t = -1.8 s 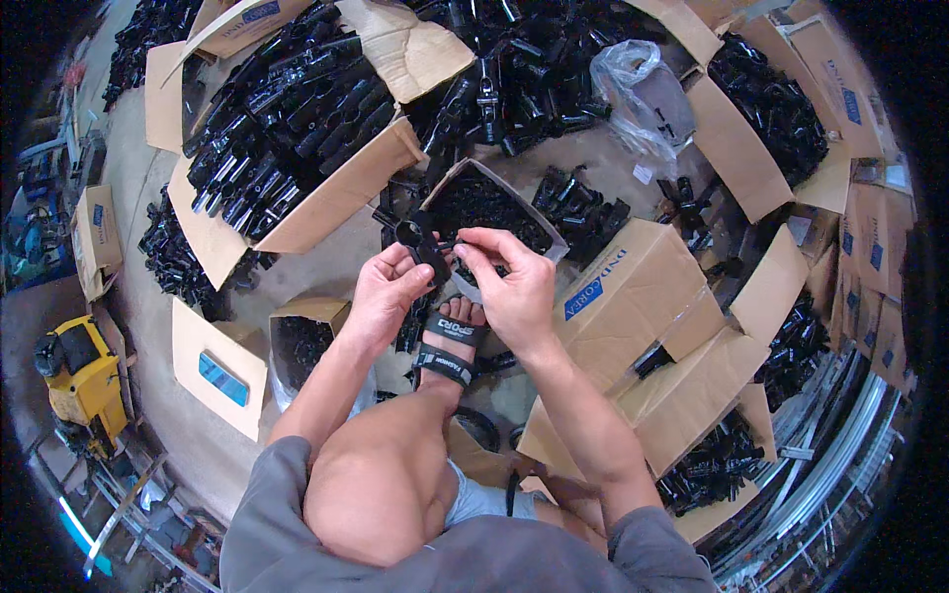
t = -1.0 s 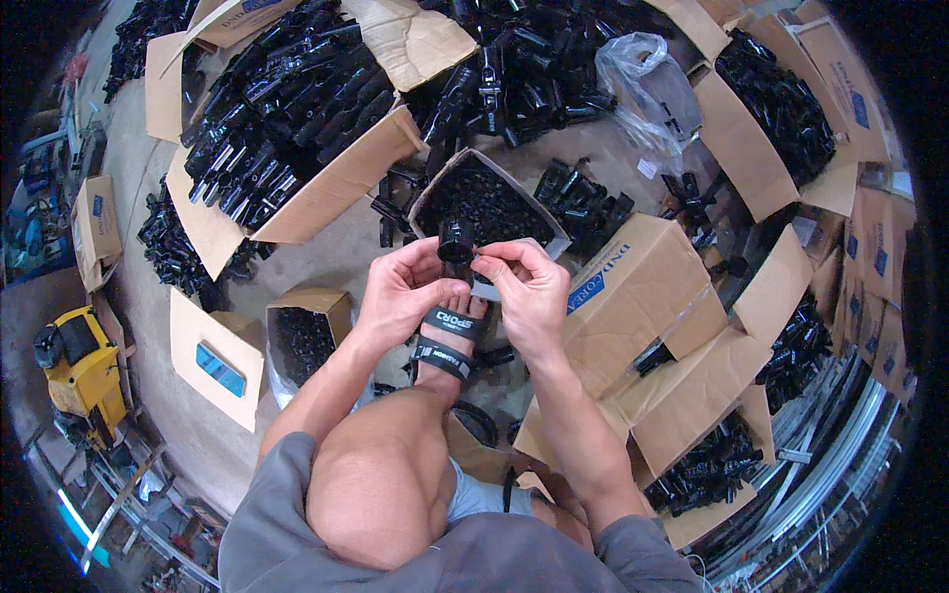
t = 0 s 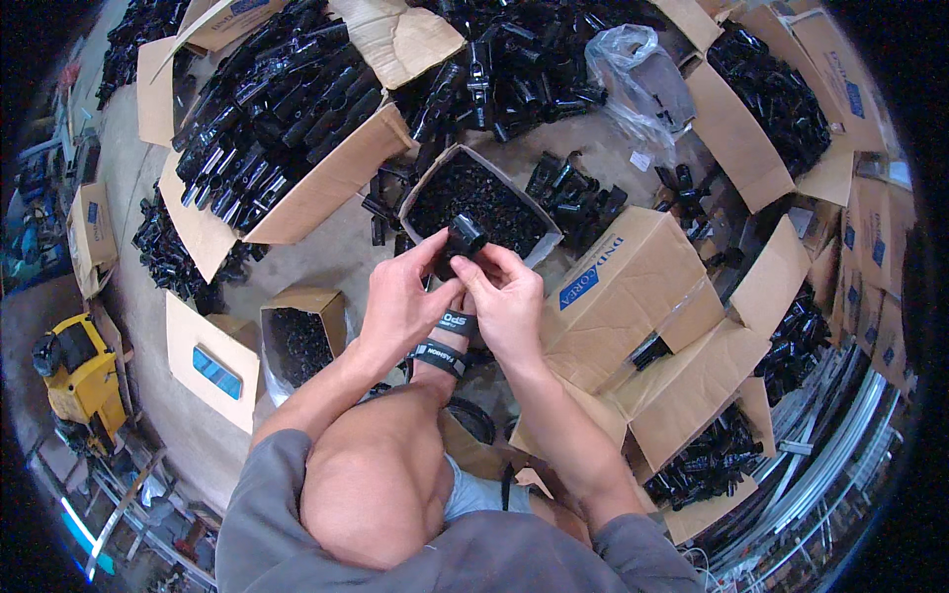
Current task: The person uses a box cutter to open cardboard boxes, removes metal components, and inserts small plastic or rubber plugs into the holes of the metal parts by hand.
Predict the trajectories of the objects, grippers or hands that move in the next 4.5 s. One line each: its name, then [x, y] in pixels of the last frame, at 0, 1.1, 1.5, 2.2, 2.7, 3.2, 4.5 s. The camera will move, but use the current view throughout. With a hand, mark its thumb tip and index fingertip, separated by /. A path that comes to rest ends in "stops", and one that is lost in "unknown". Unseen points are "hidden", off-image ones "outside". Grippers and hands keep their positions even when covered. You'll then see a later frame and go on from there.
black metal pipe joint: [463, 242] [433, 245] [436, 245] [447, 233] [457, 240] stops
left hand: [455, 273]/[444, 232] [423, 253]/[425, 246] [430, 250]/[426, 243] [449, 253]/[440, 240] [460, 255]/[449, 241] stops
right hand: [461, 254]/[465, 244] [500, 223]/[500, 219] [474, 252]/[471, 240] [473, 246]/[472, 236] [479, 239]/[484, 248] [475, 246]/[479, 233] [478, 244]/[482, 241]

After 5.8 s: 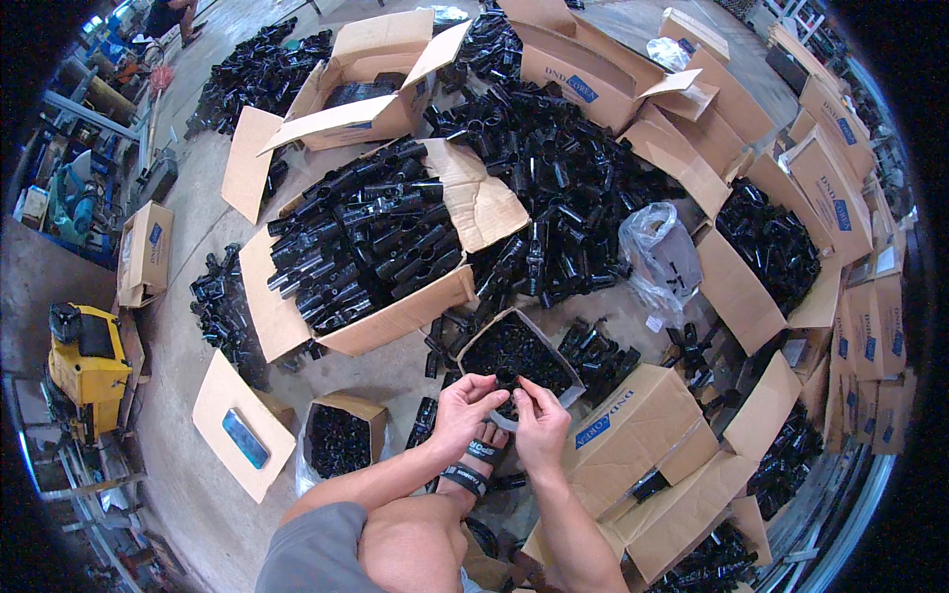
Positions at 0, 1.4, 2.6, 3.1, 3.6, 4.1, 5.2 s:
black metal pipe joint: hidden hidden [621, 361] [619, 389] [585, 421] [564, 406] [470, 373]
left hand: [504, 393]/[496, 383] [507, 395]/[500, 382] [513, 417]/[518, 395] [608, 404]/[602, 392] [588, 434]/[581, 423] [553, 407]/[563, 389] [468, 382]/[475, 376]
right hand: [518, 393]/[522, 383] [520, 392]/[527, 385] [616, 372]/[619, 362] [634, 388]/[639, 379] [599, 416]/[595, 392] [580, 399]/[587, 381] [509, 353]/[505, 342]

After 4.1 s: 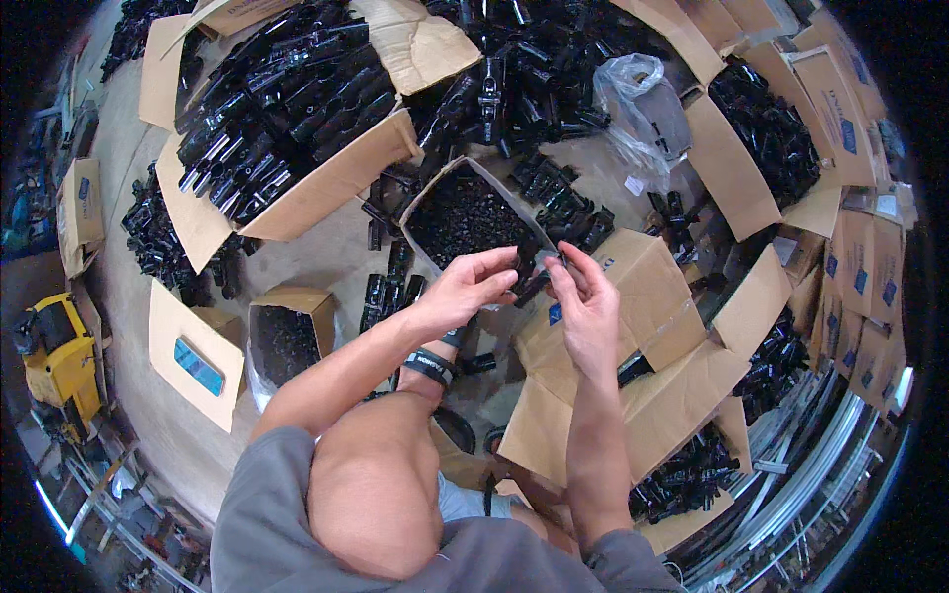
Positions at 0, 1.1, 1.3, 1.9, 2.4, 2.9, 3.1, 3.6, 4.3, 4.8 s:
black metal pipe joint: [532, 276] [414, 241] [425, 240] [448, 243] [450, 249] [461, 245] [462, 244] [468, 248] [441, 248] [444, 249]
left hand: [519, 277]/[530, 255] [413, 252]/[422, 244] [421, 250]/[433, 240] [446, 258]/[441, 249] [453, 269]/[447, 252] [462, 284]/[462, 244] [457, 284]/[460, 246] [463, 279]/[458, 242] [432, 258]/[441, 248] [436, 258]/[440, 250]
right hand: [553, 268]/[559, 245] [462, 214]/[456, 201] [478, 221]/[471, 202] [475, 244]/[480, 243] [475, 253]/[477, 249] [489, 267]/[490, 264] [489, 268]/[491, 264] [482, 268]/[486, 261] [495, 232]/[498, 223] [499, 225]/[504, 223]

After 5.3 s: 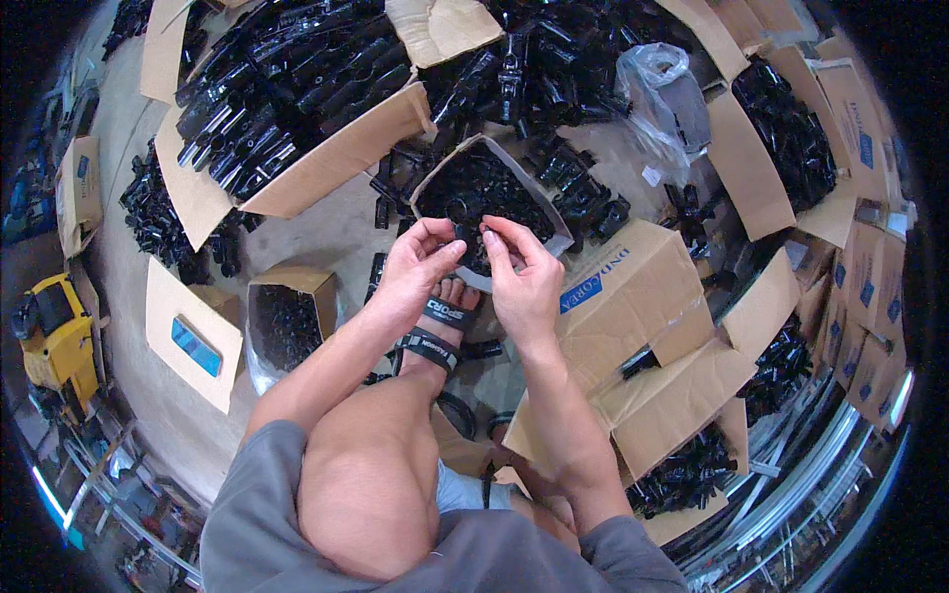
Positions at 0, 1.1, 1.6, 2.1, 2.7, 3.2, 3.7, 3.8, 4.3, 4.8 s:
black metal pipe joint: [466, 237] [468, 239] [473, 232] [220, 190] hidden hidden hidden hidden hidden hidden
black metal pipe joint: hidden hidden hidden [603, 210] [615, 216] [545, 259] [520, 269] [517, 264] [503, 262] [428, 242]
left hand: [460, 246]/[453, 233] [467, 251]/[457, 232] [469, 254]/[460, 237] [219, 204]/[219, 198] [500, 243]/[508, 206] [526, 276]/[532, 269] [502, 280]/[522, 267] [502, 280]/[515, 270] [495, 288]/[498, 274] [434, 253]/[442, 239]
right hand: [492, 235]/[490, 223] [482, 232]/[491, 240] [484, 239]/[495, 239] [577, 214]/[597, 211] [615, 222]/[609, 226] [553, 259]/[554, 245] [531, 263]/[536, 237] [532, 263]/[542, 236] [501, 262]/[513, 245] [452, 202]/[446, 187]

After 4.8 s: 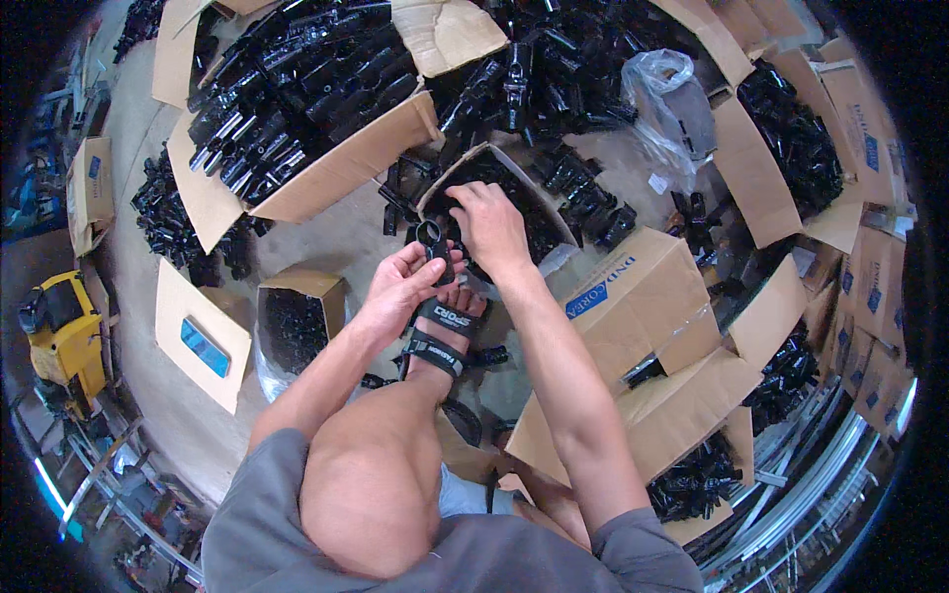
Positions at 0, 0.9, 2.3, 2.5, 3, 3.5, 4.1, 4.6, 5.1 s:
black metal pipe joint: [436, 249] [454, 256] [466, 239] [464, 245] [454, 255] [464, 238] [456, 228] [463, 235] [472, 236]
left hand: [441, 261]/[449, 247] [461, 274]/[447, 213] [453, 251]/[466, 242] [452, 254]/[460, 242] [448, 254]/[450, 242] [454, 247]/[458, 234] [456, 248]/[451, 236] [461, 250]/[455, 235] [470, 259]/[464, 240]
right hand: [460, 210]/[454, 195] [488, 254]/[485, 246] [513, 223]/[512, 221] [516, 233]/[515, 223] [517, 233]/[517, 226] [497, 237]/[495, 224] [478, 243]/[480, 236] [480, 240]/[486, 244] [486, 248]/[494, 251]

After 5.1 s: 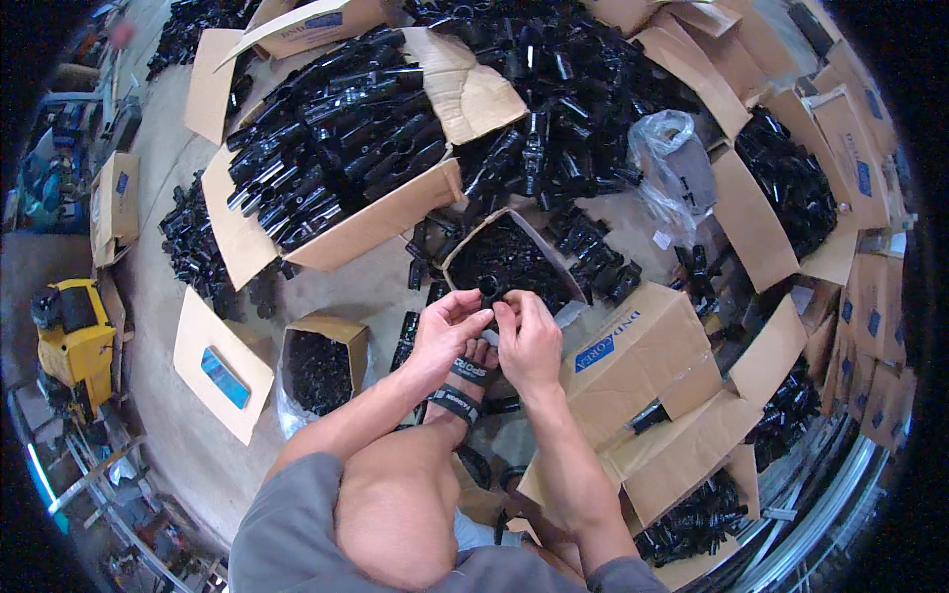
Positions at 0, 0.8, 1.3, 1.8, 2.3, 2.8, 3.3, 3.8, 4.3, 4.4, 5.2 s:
black metal pipe joint: hidden [626, 273] [623, 275] [547, 336] [510, 336] [535, 345] [509, 327] [446, 277] [465, 290] [472, 294] [474, 301]
left hand: [488, 314]/[483, 297] [325, 267]/[323, 256] [521, 327]/[526, 308] [547, 344]/[551, 336] [521, 345]/[521, 339] [526, 369]/[530, 354] [502, 346]/[504, 333] [442, 291]/[455, 276] [471, 302]/[473, 279] [476, 307]/[477, 280] [483, 320]/[479, 287]
right hand: [503, 305]/[510, 307] [608, 275]/[612, 278] [601, 271]/[613, 280] [543, 363]/[564, 339] [555, 359]/[568, 337] [539, 349]/[553, 326] [519, 315]/[529, 303] [484, 272]/[478, 257] [504, 293]/[509, 286] [499, 295]/[504, 290] [499, 305]/[500, 301]

